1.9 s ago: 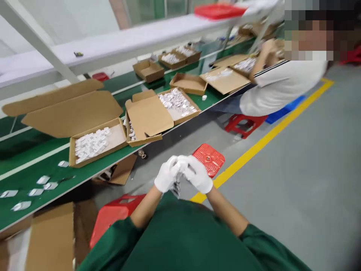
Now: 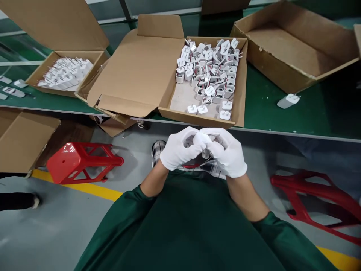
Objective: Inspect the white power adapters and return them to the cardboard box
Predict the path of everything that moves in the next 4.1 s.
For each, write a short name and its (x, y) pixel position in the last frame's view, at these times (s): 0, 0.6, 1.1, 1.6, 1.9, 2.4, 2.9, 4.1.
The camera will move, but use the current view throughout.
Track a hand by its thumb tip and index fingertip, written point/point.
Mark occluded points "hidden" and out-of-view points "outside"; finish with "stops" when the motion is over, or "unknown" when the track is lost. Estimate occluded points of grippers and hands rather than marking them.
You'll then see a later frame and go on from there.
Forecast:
white power adapter: (202, 141) (209, 157) (205, 158) (203, 155) (205, 157) (202, 158) (201, 157) (201, 163)
left hand: (207, 144)/(201, 139) (212, 158)/(209, 159) (206, 151)/(204, 160) (201, 152)/(200, 160) (202, 155)/(201, 160) (200, 156)/(200, 157) (198, 147)/(199, 157) (197, 160)/(202, 160)
right hand: (204, 142)/(201, 134) (210, 163)/(211, 157) (207, 152)/(206, 156) unknown

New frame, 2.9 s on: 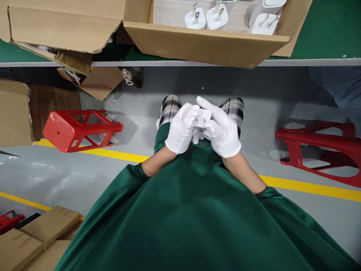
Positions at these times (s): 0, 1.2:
white power adapter: (202, 118) (202, 129)
left hand: (198, 102)/(199, 119) (195, 126)/(204, 122)
right hand: (206, 121)/(199, 100) (203, 131)/(203, 120)

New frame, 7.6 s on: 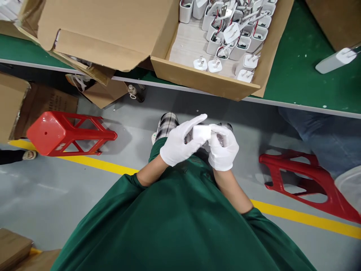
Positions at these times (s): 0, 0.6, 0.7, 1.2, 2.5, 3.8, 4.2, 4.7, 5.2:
white power adapter: (202, 133) (201, 134) (202, 134) (201, 136) (194, 138) (193, 134) (192, 139) stops
left hand: (206, 141)/(206, 119) (196, 126)/(204, 126) (196, 130)/(203, 125) (201, 143)/(205, 125) (194, 123)/(199, 136) (183, 112)/(200, 138) (194, 123)/(195, 140) (195, 126)/(196, 137) (196, 124)/(196, 140)
right hand: (208, 134)/(209, 128) (207, 137)/(208, 133) (209, 135)/(210, 134) (208, 132)/(209, 136) (199, 141)/(196, 136) (207, 137)/(204, 123) (199, 144)/(194, 132) (192, 145)/(190, 132) (193, 147)/(191, 134)

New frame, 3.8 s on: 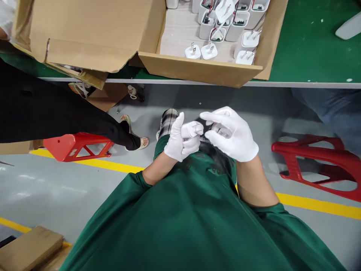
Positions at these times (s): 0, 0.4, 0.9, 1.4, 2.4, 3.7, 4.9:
white power adapter: (191, 130) (191, 135) (190, 134) (190, 134) (196, 132) (194, 123) (199, 126)
left hand: (178, 108)/(198, 133) (192, 118)/(194, 136) (194, 121)/(195, 133) (195, 119)/(195, 136) (189, 118)/(198, 124) (198, 125)/(195, 125) (192, 120)/(198, 138)
right hand: (206, 132)/(200, 118) (199, 140)/(192, 128) (192, 142)/(189, 128) (193, 144)/(189, 130) (195, 131)/(196, 124) unknown

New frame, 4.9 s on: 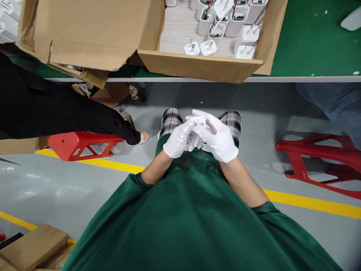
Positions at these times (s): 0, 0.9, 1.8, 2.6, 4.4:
white power adapter: (199, 123) (197, 130) (198, 137) (196, 127) (198, 133)
left hand: (191, 116)/(197, 135) (193, 121)/(191, 139) (199, 129)/(200, 146) (195, 121)/(200, 140) (208, 137)/(201, 122)
right hand: (194, 125)/(192, 112) (189, 137)/(188, 116) (201, 133)/(185, 124) (199, 123)/(188, 115) (207, 128)/(201, 125)

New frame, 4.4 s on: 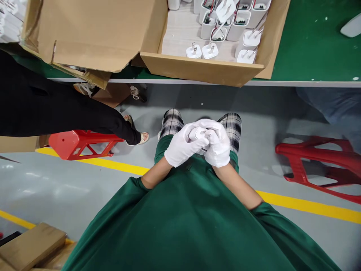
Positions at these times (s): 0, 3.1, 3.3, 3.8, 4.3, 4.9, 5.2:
white power adapter: (199, 135) (191, 131) (191, 132) (190, 134) (189, 134) (185, 131) (184, 133)
left hand: (209, 139)/(202, 124) (187, 122)/(193, 128) (188, 122)/(194, 128) (186, 127)/(195, 129) (188, 131)/(192, 133) (197, 129)/(191, 128) (190, 130)/(186, 130)
right hand: (208, 131)/(202, 127) (196, 135)/(196, 129) (196, 136)/(194, 130) (194, 136)/(194, 132) (194, 135)/(196, 132) (196, 138)/(187, 130) (191, 139)/(184, 129)

